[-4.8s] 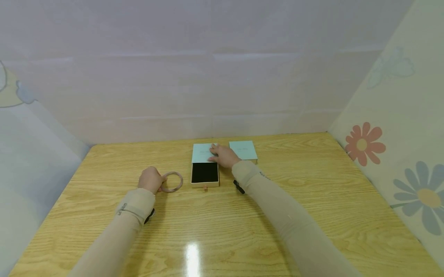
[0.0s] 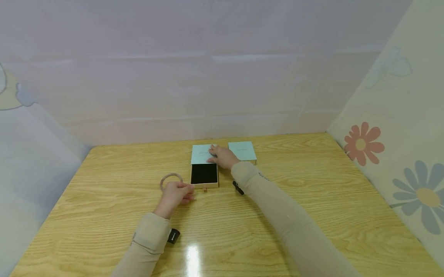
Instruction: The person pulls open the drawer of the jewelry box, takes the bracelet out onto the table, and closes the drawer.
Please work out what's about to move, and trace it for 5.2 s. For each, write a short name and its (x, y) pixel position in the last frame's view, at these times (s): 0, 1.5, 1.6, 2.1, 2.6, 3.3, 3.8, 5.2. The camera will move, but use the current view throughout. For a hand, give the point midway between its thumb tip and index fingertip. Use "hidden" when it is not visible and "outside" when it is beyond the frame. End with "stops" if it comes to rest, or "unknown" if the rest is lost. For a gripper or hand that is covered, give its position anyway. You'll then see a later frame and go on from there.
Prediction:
left hand: (197, 189) (204, 190) (204, 190) (207, 191) (210, 190) (210, 190) (211, 190) (212, 185)

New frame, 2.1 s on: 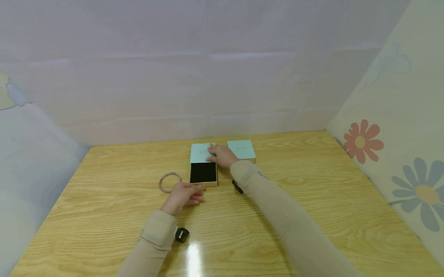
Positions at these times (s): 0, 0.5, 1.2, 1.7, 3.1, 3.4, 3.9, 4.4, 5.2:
left hand: (205, 189) (209, 189) (209, 189) (210, 189) (211, 183) (211, 183) (211, 181) stops

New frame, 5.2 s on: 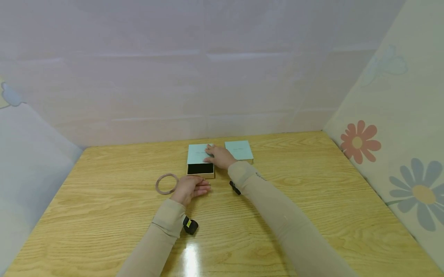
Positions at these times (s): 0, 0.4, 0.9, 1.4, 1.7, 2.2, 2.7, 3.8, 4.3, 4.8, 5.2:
left hand: (208, 179) (208, 178) (208, 177) (208, 177) (208, 177) (208, 176) (208, 175) (208, 173) stops

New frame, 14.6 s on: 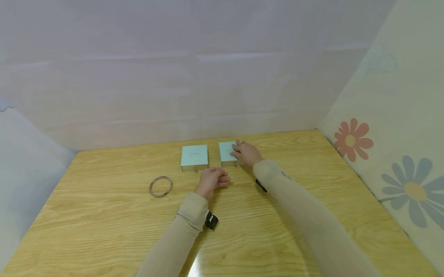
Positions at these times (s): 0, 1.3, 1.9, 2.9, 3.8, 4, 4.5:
left hand: (228, 169) (238, 167) (240, 165) (240, 168) (243, 166) stops

